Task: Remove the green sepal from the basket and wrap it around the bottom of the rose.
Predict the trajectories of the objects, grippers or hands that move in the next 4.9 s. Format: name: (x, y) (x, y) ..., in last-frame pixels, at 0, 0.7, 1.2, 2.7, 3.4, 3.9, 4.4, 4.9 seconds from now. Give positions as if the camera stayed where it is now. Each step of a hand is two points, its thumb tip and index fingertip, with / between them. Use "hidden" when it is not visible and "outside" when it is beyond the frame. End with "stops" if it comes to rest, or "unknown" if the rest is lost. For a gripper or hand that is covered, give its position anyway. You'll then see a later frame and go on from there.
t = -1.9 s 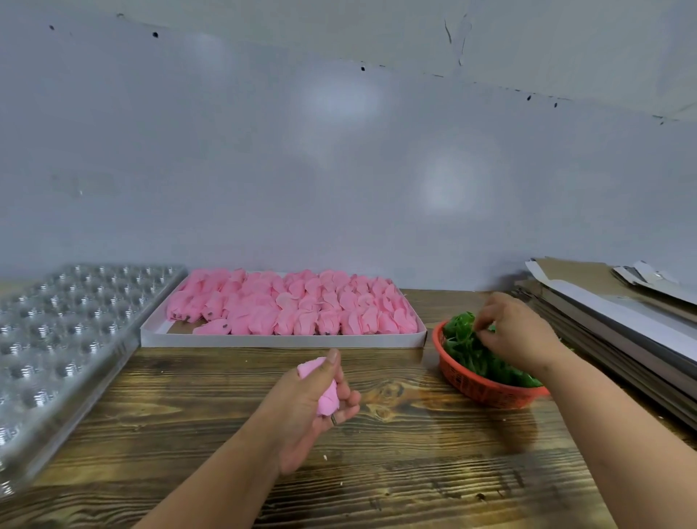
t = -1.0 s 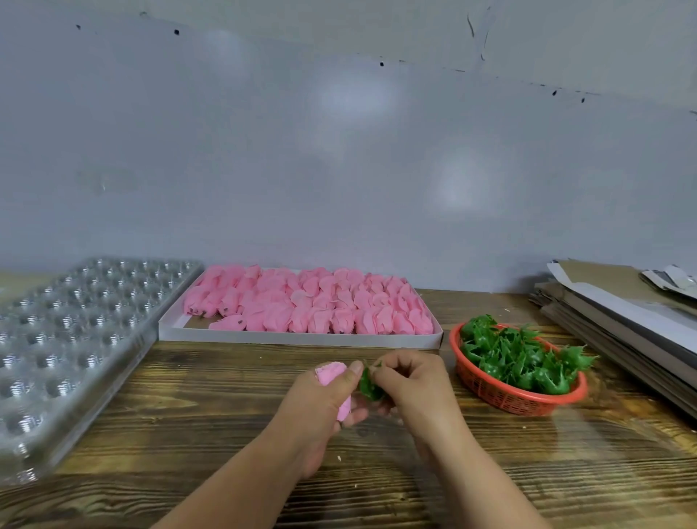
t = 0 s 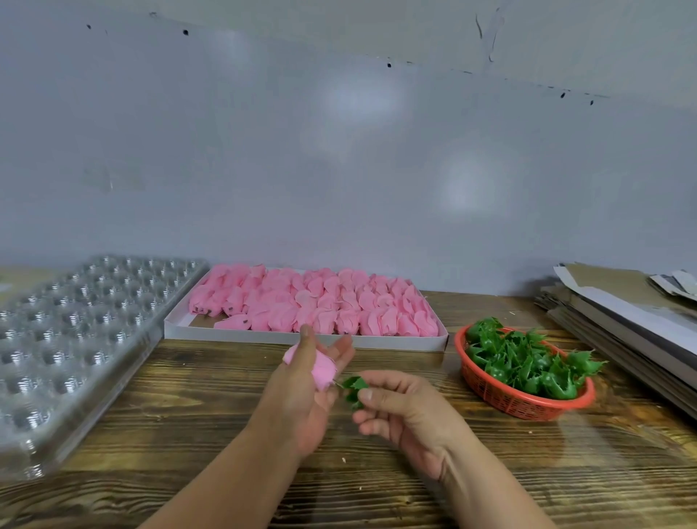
pink rose bud: (313, 366) (332, 359) (333, 366) (322, 366) (326, 366) (330, 366) (327, 367) (344, 367)
green sepal: (353, 390) (354, 391) (353, 389) (344, 384) (349, 378) (353, 373) (351, 374) (362, 372)
left hand: (309, 322)/(329, 329) (349, 332)/(372, 334) (343, 340)/(370, 349) (324, 332)/(347, 360) (325, 333)/(352, 358) (338, 337)/(359, 354) (326, 333)/(353, 356) (334, 328)/(354, 353)
right hand: (357, 405)/(345, 388) (352, 394)/(357, 395) (353, 385)/(358, 388) (342, 397)/(342, 385) (346, 388)/(340, 375) (342, 391)/(337, 365) (334, 392)/(332, 371) (344, 385)/(344, 362)

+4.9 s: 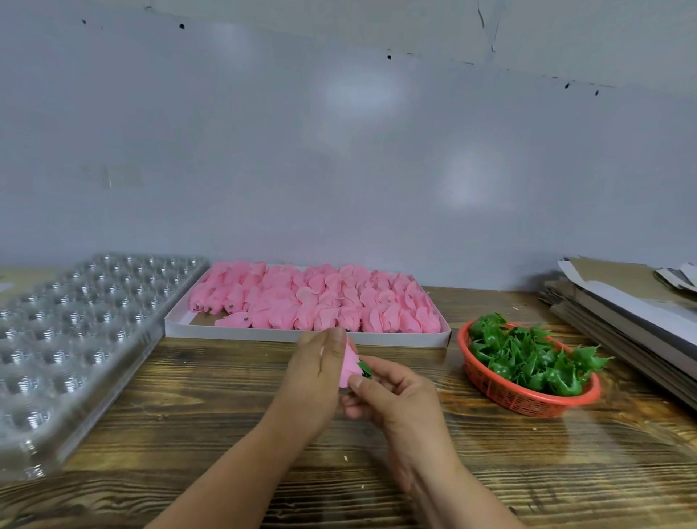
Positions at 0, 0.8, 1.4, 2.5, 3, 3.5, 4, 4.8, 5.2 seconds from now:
pink rose bud: (345, 365) (334, 371) (324, 366) (332, 372) (335, 371) (336, 370) (341, 350) stops
green sepal: (364, 370) (357, 379) (344, 380) (350, 381) (345, 385) (346, 382) (359, 366) (360, 371) (361, 373)
left hand: (334, 326)/(355, 351) (317, 334)/(337, 369) (304, 337)/(327, 366) (314, 341)/(342, 368) (317, 343)/(343, 371) (320, 343)/(345, 370) (319, 319)/(340, 335) (381, 368)/(375, 365) (389, 376)/(373, 362)
right hand: (345, 383)/(345, 360) (341, 394)/(338, 363) (353, 406)/(325, 365) (346, 385)/(353, 367) (338, 388)/(349, 390) (357, 386)/(343, 384) (363, 377)/(357, 380) (345, 393)/(339, 398) (342, 401)/(338, 402)

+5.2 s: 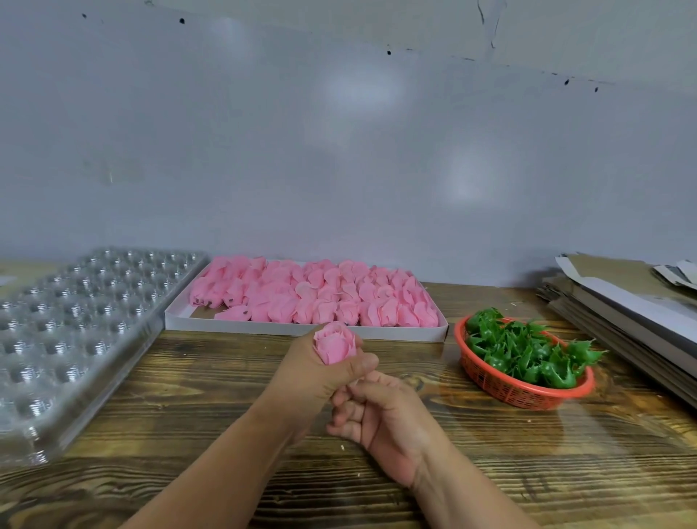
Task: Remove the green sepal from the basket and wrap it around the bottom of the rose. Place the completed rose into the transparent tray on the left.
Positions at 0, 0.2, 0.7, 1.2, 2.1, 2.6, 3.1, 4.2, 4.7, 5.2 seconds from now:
pink rose bud: (334, 344) (341, 344) (343, 346) (339, 347) (228, 275) hidden hidden hidden hidden hidden
green sepal: (358, 364) (358, 365) (353, 372) (344, 378) hidden hidden hidden hidden hidden hidden
left hand: (385, 366)/(369, 352) (367, 382)/(369, 361) (347, 379)/(368, 362) (354, 368)/(363, 369) (244, 281)/(241, 269) unknown
right hand: (339, 390)/(335, 391) (342, 388)/(334, 373) (339, 387)/(332, 377) (333, 389)/(330, 393) (354, 382)/(350, 383) unknown

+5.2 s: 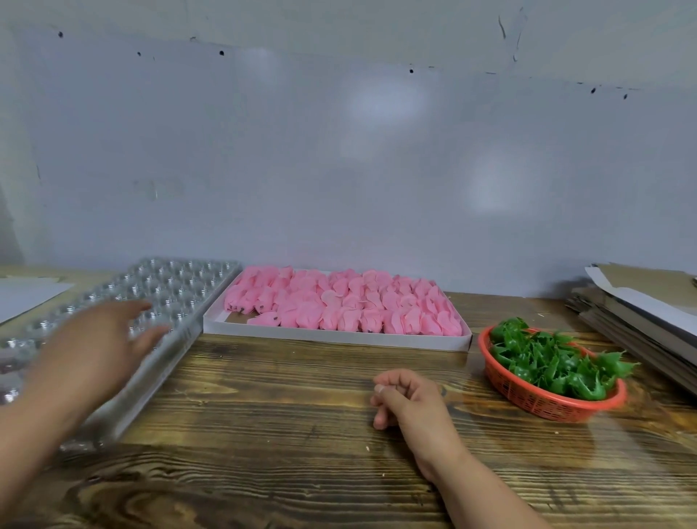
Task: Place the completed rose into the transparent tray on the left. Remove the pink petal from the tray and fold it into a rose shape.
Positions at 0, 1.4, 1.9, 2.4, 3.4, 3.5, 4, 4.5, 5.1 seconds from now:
pink layered petal piece: (265, 320) (264, 318) (268, 320) (261, 303) (379, 380) (384, 384) (390, 357) (364, 364) (370, 367)
left hand: (163, 324)/(144, 305) (278, 319)/(274, 322) (274, 327)/(270, 328) (262, 305)/(269, 300) (385, 380)/(397, 333) (390, 383)/(402, 331) (424, 403)/(415, 376) (395, 359)/(399, 364) (392, 350)/(408, 365)
right hand: (375, 389)/(371, 385) (372, 388)/(368, 384) (373, 387)/(369, 385) (373, 385)/(368, 382) (374, 373)/(374, 387) (376, 379)/(375, 388) (396, 363)/(387, 361) (382, 367)/(369, 375) (371, 383)/(372, 375)

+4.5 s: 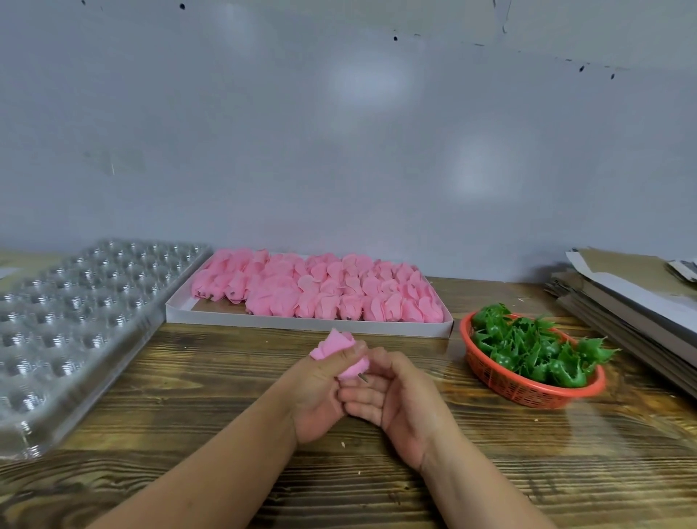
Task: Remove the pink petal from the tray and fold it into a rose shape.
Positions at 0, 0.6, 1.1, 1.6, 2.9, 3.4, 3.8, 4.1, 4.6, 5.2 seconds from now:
pink layered petal piece: (341, 354) (347, 357) (341, 354) (342, 350) (364, 334) (361, 336) (372, 337) (384, 339) (382, 347) (377, 347)
left hand: (373, 350)/(377, 354) (370, 340)/(386, 356) (348, 324)/(362, 350) (350, 321)/(376, 336) (383, 346)/(383, 354) (378, 343)/(392, 340) (392, 351)/(403, 342) (384, 367)/(400, 350) (387, 362)/(400, 355) (383, 366)/(384, 345)
right hand: (359, 359)/(345, 367) (347, 376)/(348, 367) (348, 374)/(342, 382) (345, 367)/(345, 369) (363, 361)/(357, 351) (355, 369)/(354, 345) (363, 355)/(359, 355) (375, 349)/(371, 358) (372, 351)/(358, 358) (384, 351)/(393, 340)

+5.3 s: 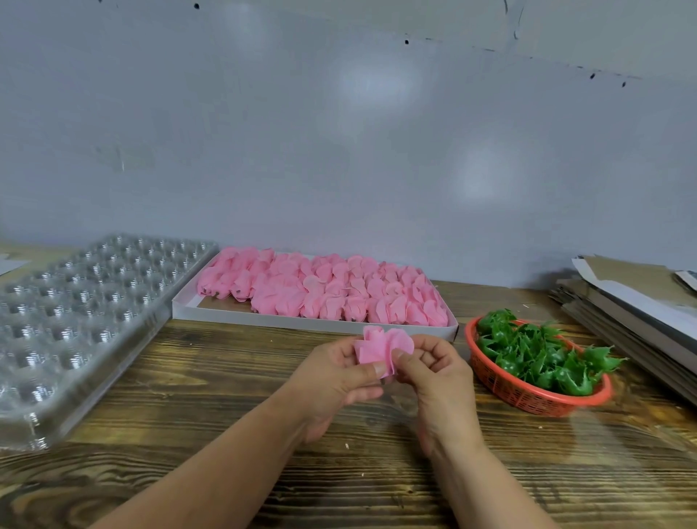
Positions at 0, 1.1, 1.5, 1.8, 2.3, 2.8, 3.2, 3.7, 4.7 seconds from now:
pink layered petal piece: (383, 349) (382, 363) (368, 375) (367, 384) (332, 345) (347, 349) (347, 351) (354, 352) (348, 356)
left hand: (391, 370)/(389, 348) (397, 393)/(397, 354) (405, 415)/(410, 404) (403, 424)/(408, 428) (362, 326)/(390, 340) (373, 329)/(399, 358) (369, 333)/(381, 352) (374, 334)/(398, 332) (363, 325)/(377, 356)
right hand: (391, 354)/(398, 344) (373, 371)/(376, 359) (372, 388)/(370, 363) (369, 399)/(369, 377) (350, 378)/(360, 358) (355, 370)/(362, 366) (356, 376)/(359, 381) (351, 371)/(353, 347) (347, 378)/(349, 366)

